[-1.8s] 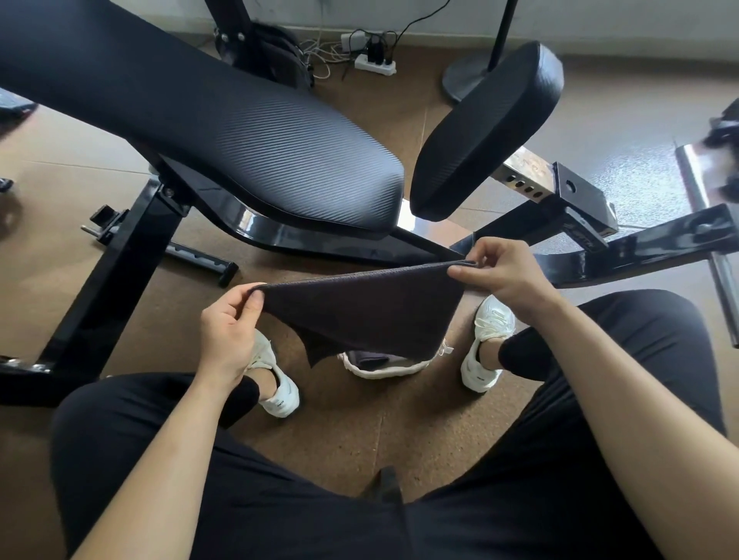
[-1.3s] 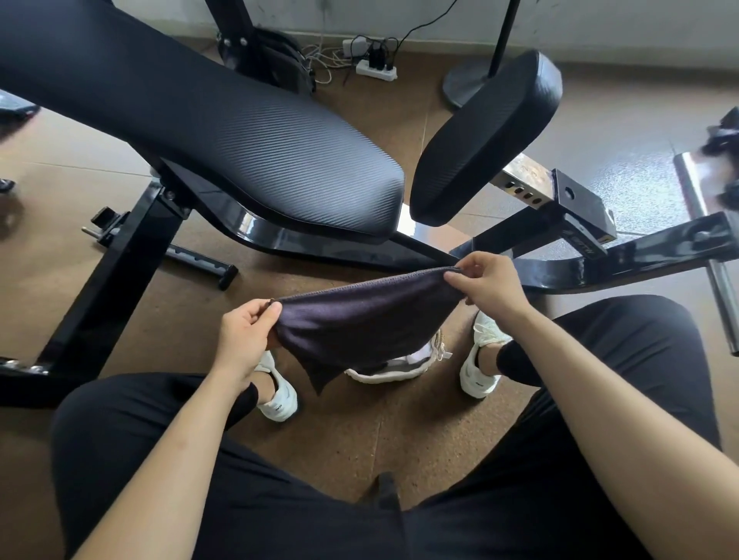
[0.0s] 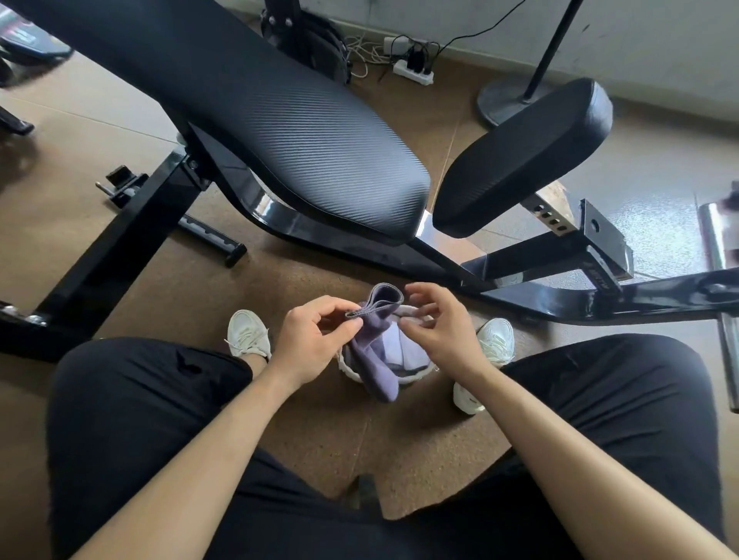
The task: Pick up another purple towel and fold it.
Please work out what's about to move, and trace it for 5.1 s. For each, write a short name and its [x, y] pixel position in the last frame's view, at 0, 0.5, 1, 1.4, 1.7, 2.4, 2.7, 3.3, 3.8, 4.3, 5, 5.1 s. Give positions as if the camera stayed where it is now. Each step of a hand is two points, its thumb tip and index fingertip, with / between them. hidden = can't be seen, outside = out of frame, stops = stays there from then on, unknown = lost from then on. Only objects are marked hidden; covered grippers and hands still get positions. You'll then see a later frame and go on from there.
dark purple towel: [372, 341] [362, 334] [390, 342] [373, 352] [339, 311] [334, 314] [340, 311] [359, 312] [371, 317] stops
left hand: [353, 322]/[360, 311] [318, 304]/[325, 296] [384, 342]/[384, 297] [386, 300]/[384, 296] [313, 255]/[321, 258] [235, 274]/[244, 279] [241, 277]/[249, 280] [276, 279]/[278, 276] [354, 298]/[354, 288] [356, 298]/[351, 284] [313, 292]/[315, 276] [314, 294]/[315, 275]
right hand: [399, 321]/[405, 289] [406, 306]/[405, 303] [395, 315]/[390, 306] [394, 336]/[391, 321] [385, 344]/[383, 333] [433, 309]/[437, 303] [442, 297]/[449, 287] [441, 293]/[441, 280] [390, 307]/[391, 282] [387, 320]/[368, 288] [400, 282]/[396, 287] [401, 280]/[395, 286]

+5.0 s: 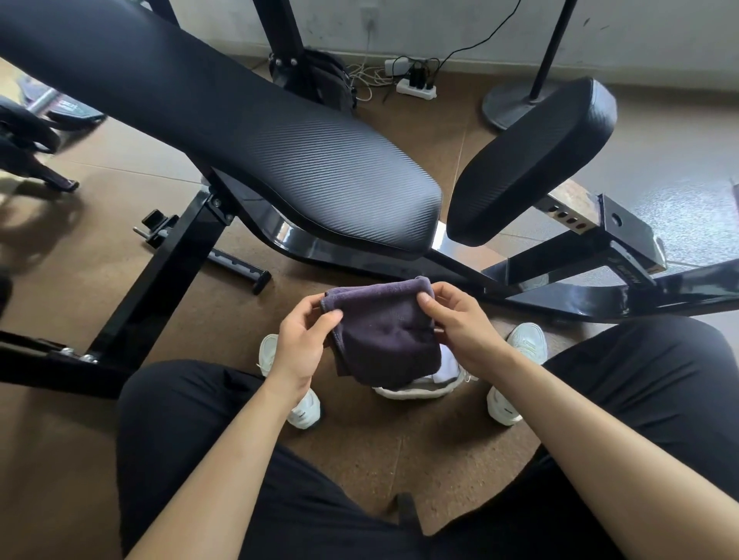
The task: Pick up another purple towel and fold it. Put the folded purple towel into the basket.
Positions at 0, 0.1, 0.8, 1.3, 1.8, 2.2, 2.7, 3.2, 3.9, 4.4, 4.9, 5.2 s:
dark purple towel: [385, 333] [389, 333] [385, 356] [379, 346] [381, 367] [403, 339] [389, 343] [376, 339] [395, 372] [426, 365] [429, 346] [425, 346]
left hand: [335, 313]/[336, 298] [336, 315]/[336, 296] [371, 323]/[374, 310] [346, 303]/[347, 300] [364, 312]/[371, 311] [362, 336]/[363, 333] [355, 314]/[345, 293] [379, 319]/[362, 294] [384, 338]/[379, 325] [424, 375]/[418, 339] [433, 359]/[423, 326] [426, 363]/[417, 332]
right hand: [418, 297]/[415, 302] [419, 295]/[413, 302] [398, 343]/[394, 321] [422, 338]/[421, 315] [400, 374]/[365, 321] [436, 349]/[419, 287] [419, 349]/[403, 306] [404, 347]/[390, 299] [398, 400]/[382, 330] [425, 385]/[418, 331] [431, 364]/[429, 322] [428, 367]/[424, 331]

